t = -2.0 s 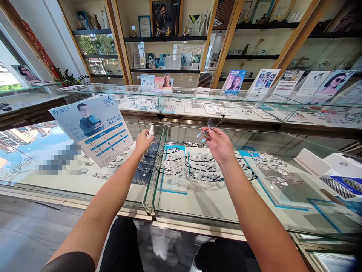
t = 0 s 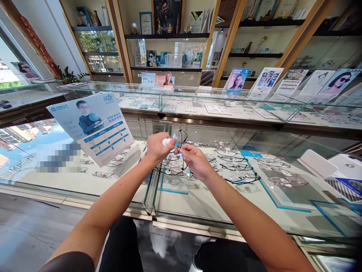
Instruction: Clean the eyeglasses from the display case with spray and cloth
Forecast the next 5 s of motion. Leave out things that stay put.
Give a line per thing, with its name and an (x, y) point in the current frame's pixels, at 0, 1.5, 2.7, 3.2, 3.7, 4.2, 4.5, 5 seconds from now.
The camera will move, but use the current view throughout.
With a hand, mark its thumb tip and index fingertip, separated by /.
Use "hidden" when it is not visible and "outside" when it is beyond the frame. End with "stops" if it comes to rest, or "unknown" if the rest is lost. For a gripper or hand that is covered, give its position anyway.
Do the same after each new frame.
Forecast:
thin dark-framed eyeglasses: (180, 149) (191, 141) (187, 143) (187, 144) (183, 145) stops
small white spray bottle: (168, 141) (148, 135) stops
beige cleaning cloth: (145, 153) (146, 157) (162, 156) (164, 153) (171, 155) stops
left hand: (176, 137)/(165, 146) (153, 133)/(149, 136) (163, 126)/(163, 132) (173, 134)/(168, 128) (177, 134)/(173, 136) (181, 139)/(176, 137) (182, 140)/(180, 144) (184, 144)/(184, 142)
right hand: (180, 148)/(180, 151) (191, 140)/(190, 141) (187, 142)/(188, 146) (188, 144)/(188, 146) (184, 147)/(184, 149) (182, 148)/(182, 152) stops

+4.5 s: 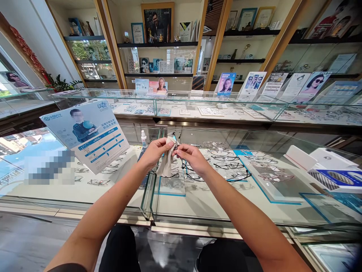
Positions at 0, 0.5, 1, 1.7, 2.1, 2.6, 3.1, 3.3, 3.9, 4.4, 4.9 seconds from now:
thin dark-framed eyeglasses: (175, 148) (176, 148) (176, 148) (179, 150) (180, 151) (179, 150) (175, 148) (174, 148) (175, 147) (176, 148) (184, 142)
beige cleaning cloth: (166, 159) (167, 158) (168, 158) (169, 159) (169, 160) (168, 159) (166, 158) (165, 158) (167, 158) (171, 161) (173, 168)
left hand: (175, 142)/(174, 146) (177, 146)/(177, 145) (176, 146)/(176, 148) (178, 149)/(179, 151) (179, 150)/(179, 152) (178, 148)/(178, 150) (174, 142)/(175, 144) (176, 144)/(174, 144) (177, 146)/(175, 144) (169, 136)/(176, 143) (179, 147)/(179, 159)
right hand: (176, 150)/(176, 154) (176, 151)/(175, 155) (176, 151)/(175, 153) (178, 151)/(181, 152) (178, 152)/(184, 154) (178, 150)/(183, 153) (178, 148)/(185, 158) (176, 150)/(177, 155) (175, 150)/(176, 156) (178, 149)/(178, 155) (186, 141)/(186, 145)

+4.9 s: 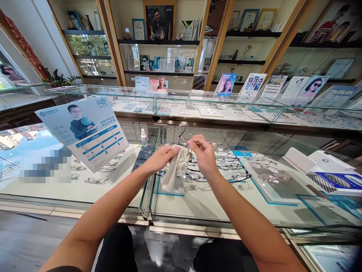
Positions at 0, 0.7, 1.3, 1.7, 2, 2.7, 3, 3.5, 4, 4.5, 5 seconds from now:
thin dark-framed eyeglasses: (186, 141) (175, 138) (177, 139) (185, 142) (185, 141) (184, 143) (184, 143) (199, 136) (196, 143) (187, 144) (183, 146)
beige cleaning cloth: (174, 168) (171, 162) (166, 163) (168, 167) (170, 171) (168, 169) (171, 167) (151, 147) (148, 160) hidden hidden
left hand: (181, 147)/(180, 159) (181, 148)/(179, 147) (182, 151)/(179, 148) (185, 154)/(184, 157) (185, 151)/(187, 161) (182, 147)/(182, 150) (180, 145)/(181, 161) (153, 134)/(151, 136) (152, 145)/(150, 146) (169, 145)/(167, 148) (170, 141)/(168, 145)
right hand: (187, 141)/(187, 145) (180, 147)/(180, 144) (183, 144)/(181, 145) (185, 144)/(182, 146) (185, 144)/(182, 147) (181, 147)/(177, 152) (183, 146)/(178, 148) (201, 134)/(198, 140) (197, 140)/(196, 147) (189, 144)/(188, 150) (183, 149)/(184, 156)

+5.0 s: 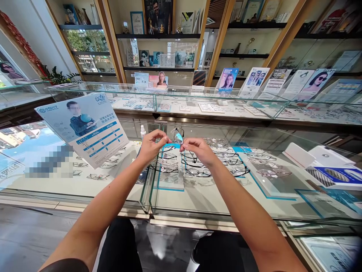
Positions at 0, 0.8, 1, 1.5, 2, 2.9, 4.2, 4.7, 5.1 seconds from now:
thin dark-framed eyeglasses: (182, 142) (180, 144) (180, 145) (181, 146) (179, 148) (178, 133) (177, 131) stops
left hand: (169, 137)/(167, 141) (166, 134)/(161, 134) (163, 135)/(163, 135) (162, 139)/(166, 139) (183, 159)/(178, 140) (171, 139)/(163, 128) (170, 136)/(160, 125) (169, 137)/(158, 124) (171, 137)/(158, 122)
right hand: (182, 145)/(183, 151) (181, 148)/(182, 154) (183, 149)/(185, 155) (184, 150)/(186, 156) (186, 153)/(188, 159) (186, 141)/(191, 131) (185, 139)/(191, 128) (186, 138)/(192, 127) (185, 141)/(192, 129)

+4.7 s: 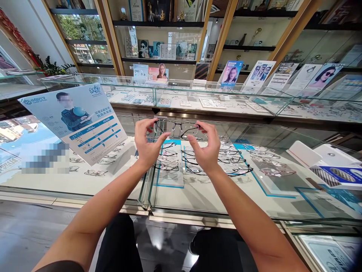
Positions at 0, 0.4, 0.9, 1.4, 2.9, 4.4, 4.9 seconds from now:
thin dark-framed eyeglasses: (178, 126) (177, 127) (175, 129) (175, 128) (178, 128) (175, 129) (179, 144)
left hand: (170, 133)/(158, 120) (172, 133)/(158, 117) (173, 136)/(154, 122) (171, 133)/(156, 121) (172, 134)/(158, 122) (169, 132)/(158, 119) (173, 138)/(174, 135)
right hand: (189, 135)/(195, 123) (187, 139)/(195, 125) (185, 136)/(191, 122) (186, 135)/(192, 124) (201, 129)/(196, 125) (194, 129)/(191, 128) (177, 146)/(175, 133)

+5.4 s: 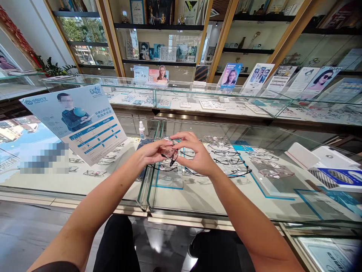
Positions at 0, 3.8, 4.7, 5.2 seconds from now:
thin dark-framed eyeglasses: (171, 151) (180, 136) (168, 140) (166, 139)
right hand: (173, 155)/(169, 152) (187, 141)/(180, 138) (176, 148)/(169, 137) (182, 140)/(175, 138)

